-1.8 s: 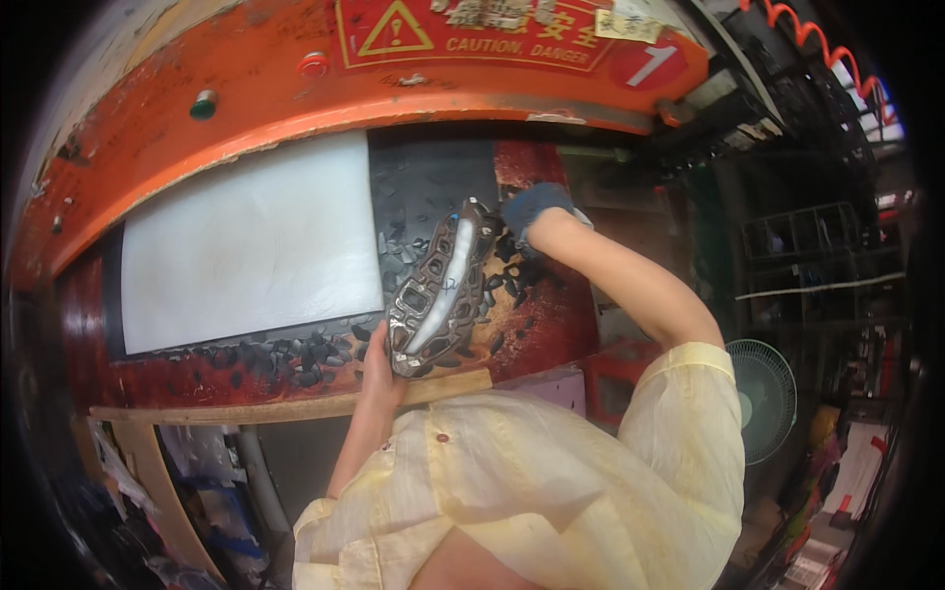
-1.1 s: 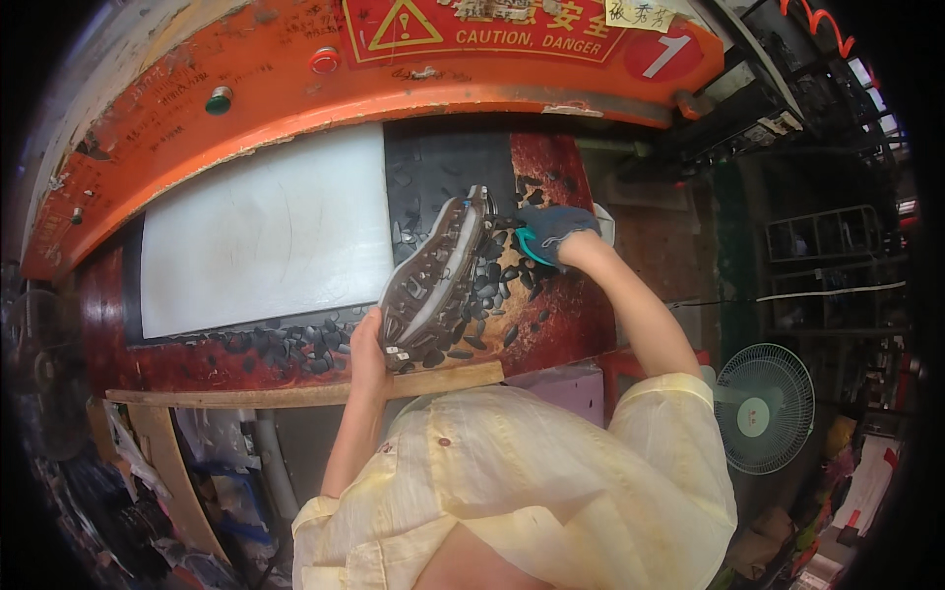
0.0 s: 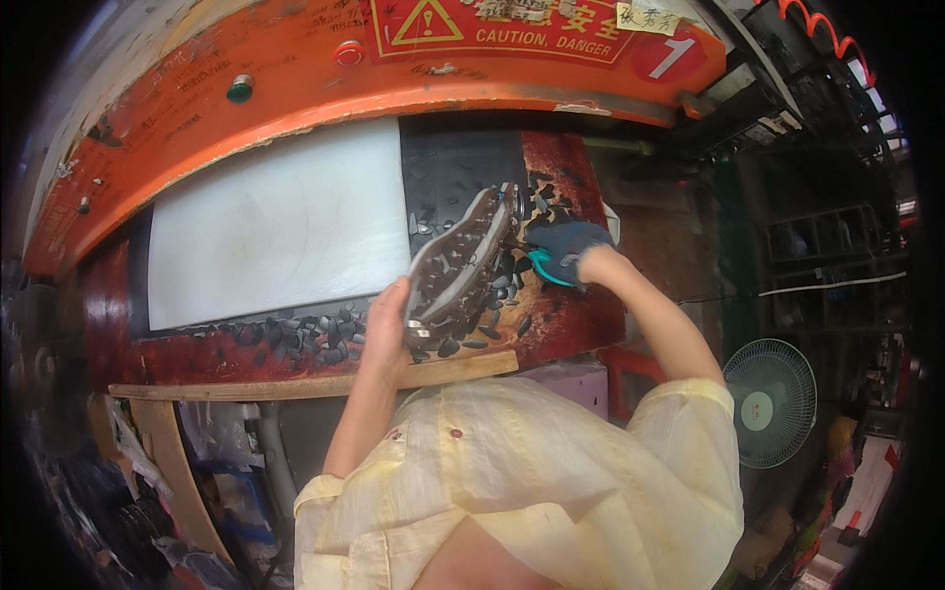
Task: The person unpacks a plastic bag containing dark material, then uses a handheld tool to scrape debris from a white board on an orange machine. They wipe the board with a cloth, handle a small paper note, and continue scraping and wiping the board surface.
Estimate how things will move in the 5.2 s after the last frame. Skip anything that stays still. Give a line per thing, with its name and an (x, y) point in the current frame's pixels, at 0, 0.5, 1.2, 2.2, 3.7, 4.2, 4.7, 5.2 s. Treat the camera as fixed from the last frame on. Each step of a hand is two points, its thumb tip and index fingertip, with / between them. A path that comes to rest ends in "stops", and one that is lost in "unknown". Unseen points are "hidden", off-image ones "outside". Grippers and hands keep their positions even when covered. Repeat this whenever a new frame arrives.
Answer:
sole-shaped cutting die: (459, 267) (399, 272) (308, 319) (171, 294) (104, 438) (144, 438) (164, 441) (169, 446)
teal-handled snips: (537, 261) (550, 275) (435, 277) outside hidden hidden hidden hidden
left hand: (403, 279)/(427, 281) (310, 318)/(339, 300) (271, 375)/(283, 358) (203, 324)/(195, 328) (114, 443)/(123, 446) (163, 446)/(165, 450) (184, 456)/(174, 457) (172, 466)/(166, 465)
right hand: (538, 256)/(531, 244) (540, 280)/(544, 248) (435, 281)/(425, 244) outside (205, 367)/(201, 358) (262, 411)/(264, 396) (266, 412)/(267, 399) (178, 447)/(169, 436)

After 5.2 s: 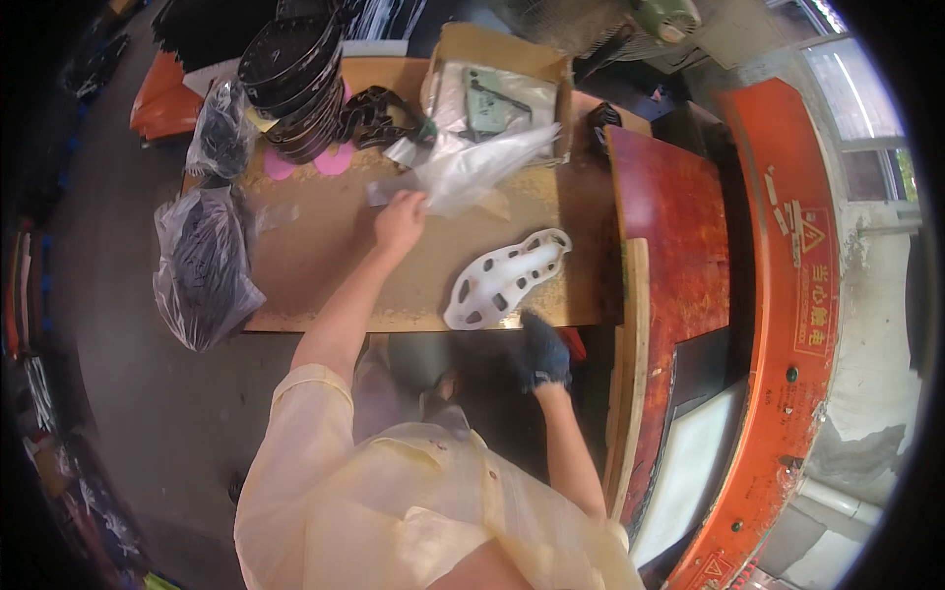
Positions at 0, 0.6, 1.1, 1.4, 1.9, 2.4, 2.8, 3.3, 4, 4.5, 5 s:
empty clear plastic bag: (475, 165) (486, 169) (488, 161) (496, 171) (513, 192) (491, 179) (487, 170) (499, 170) stops
handwritten paper note: (387, 192) (387, 192) (387, 192) (387, 192) (436, 160) (397, 202) (393, 170) (658, 254) (767, 499) (769, 514) (764, 518)
left hand: (424, 217)/(422, 198) (477, 235)/(476, 221) (472, 208)/(468, 204) (510, 232)/(505, 231) (430, 184)/(409, 162) (385, 211)/(376, 194) (394, 186)/(385, 182) (584, 261)/(565, 190) (729, 445)/(735, 433) (736, 469)/(748, 451) (734, 468)/(740, 451)
right hand: (513, 335)/(526, 312) (487, 231)/(504, 203) (505, 252)/(509, 208) (515, 247)/(512, 205) (511, 257)/(527, 220) (478, 227)/(505, 201) (468, 224)/(486, 189) (599, 293)/(606, 261) (702, 439)/(707, 424) (716, 464)/(722, 448) (720, 468)/(721, 447)

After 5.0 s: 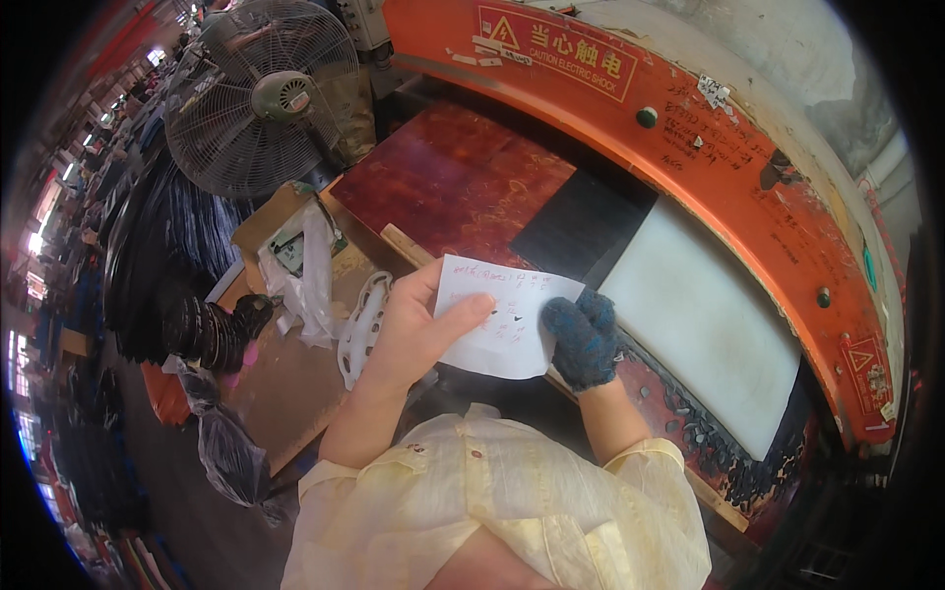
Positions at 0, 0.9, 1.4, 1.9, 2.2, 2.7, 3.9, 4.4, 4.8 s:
handwritten paper note: (505, 317) (493, 328) (488, 334) (474, 333) (428, 324) (296, 388) (196, 368) stops
left hand: (483, 302)/(488, 277) (469, 311)/(472, 289) (458, 317)/(464, 295) (435, 320)/(447, 301) (389, 322)/(401, 309) (286, 394)/(293, 397) (194, 379)/(195, 373) (197, 377)/(198, 373) (201, 375)/(204, 371)
right hand: (542, 307)/(524, 288) (541, 316)/(520, 298) (539, 319)/(519, 300) (523, 311)/(504, 296) (475, 305)/(465, 299) (362, 336)/(368, 342) (324, 325)/(318, 298) stops

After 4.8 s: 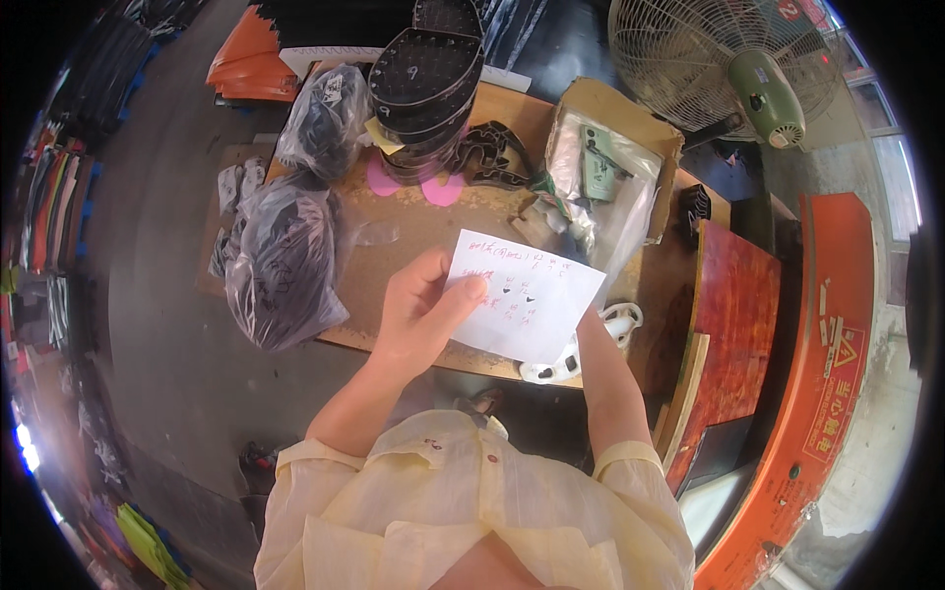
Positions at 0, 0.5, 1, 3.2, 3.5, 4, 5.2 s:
handwritten paper note: (521, 296) (517, 291) (470, 245) (517, 275) stops
left hand: (478, 283)/(485, 276) (475, 276)/(482, 272) (455, 234)/(446, 246) (618, 544)/(626, 544) (617, 552)/(626, 551) (619, 554)/(625, 552) (625, 547)/(629, 544)
right hand: (540, 255)/(565, 231) (540, 250)/(565, 228) (545, 265)/(569, 239) (623, 560)/(633, 558) (625, 566)/(631, 564) (613, 570)/(623, 567) (605, 588)/(611, 586)

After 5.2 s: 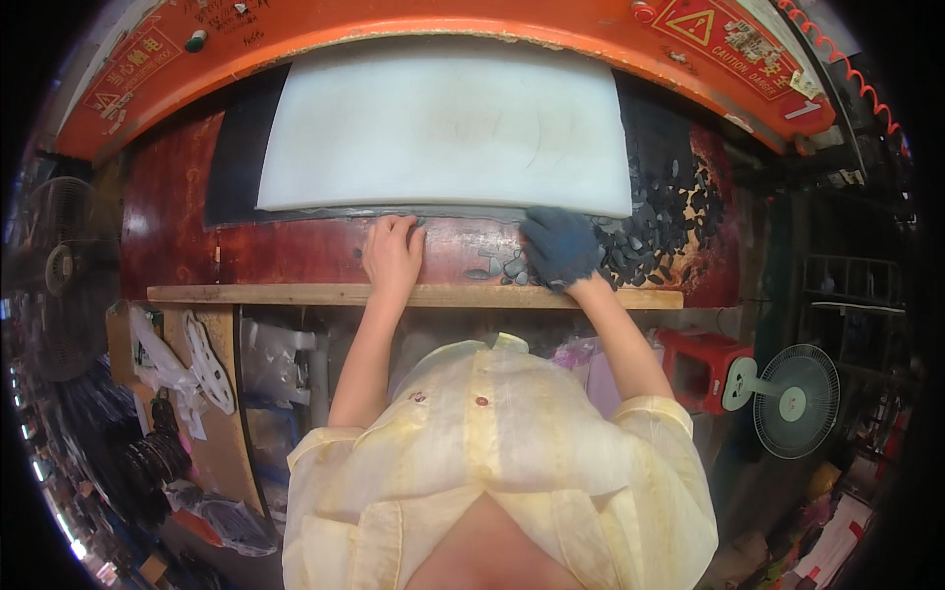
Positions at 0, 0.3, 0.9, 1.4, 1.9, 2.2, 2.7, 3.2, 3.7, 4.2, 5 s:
left hand: (419, 234)/(415, 227) (461, 261)/(457, 259) (452, 266)/(454, 254) (454, 261)/(457, 252) (486, 284)/(489, 271) (398, 257)/(399, 251) (331, 251)/(335, 239) (408, 228)/(406, 217) (511, 201)/(520, 178) (506, 212)/(518, 172) (513, 212)/(525, 177)
right hand: (534, 238)/(534, 225) (572, 244)/(575, 237) (545, 246)/(547, 240) (572, 239)/(573, 230) (571, 250)/(573, 243) (575, 250)/(579, 247) (399, 278)/(394, 262) (492, 292)/(501, 286) (607, 264)/(613, 261) (598, 255)/(599, 248) (642, 268)/(647, 266)

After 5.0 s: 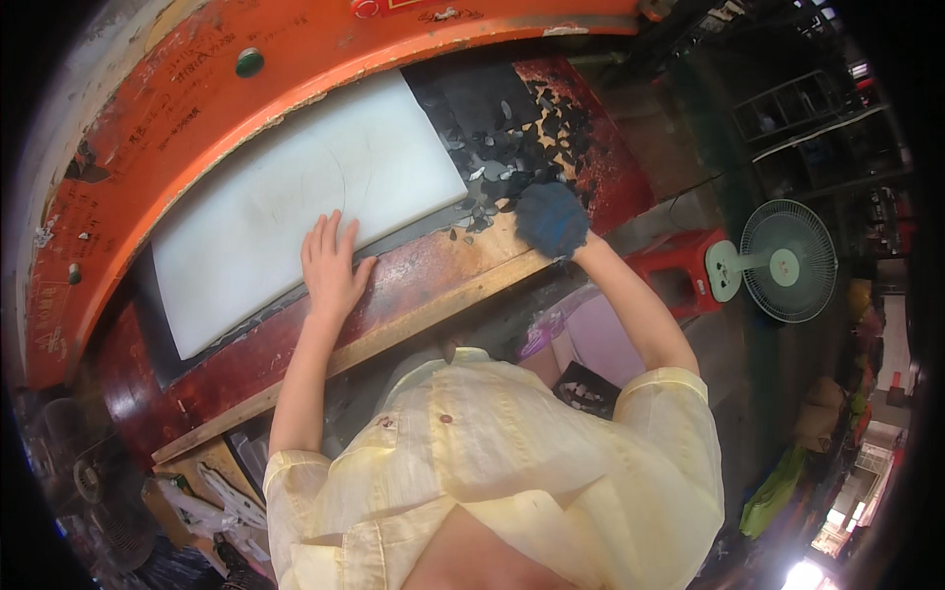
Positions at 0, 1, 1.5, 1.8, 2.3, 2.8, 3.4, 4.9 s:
black rubber sheet: (475, 100) (475, 100) (475, 100) (475, 100) (475, 100) (495, 110) (357, 239) hidden
left hand: (368, 258)/(355, 224) (495, 194)/(498, 185) (470, 129)/(446, 110) (486, 133)/(476, 128) (519, 155)/(509, 149) (469, 107)/(468, 120) (371, 297)/(372, 283) (326, 377)/(322, 372)
right hand: (524, 232)/(528, 227) (462, 150)/(454, 143) (503, 99)/(498, 84) (542, 128)/(532, 117) (556, 130)/(549, 125) (521, 92)/(519, 93) (490, 113)/(486, 102) (475, 177)/(483, 169)

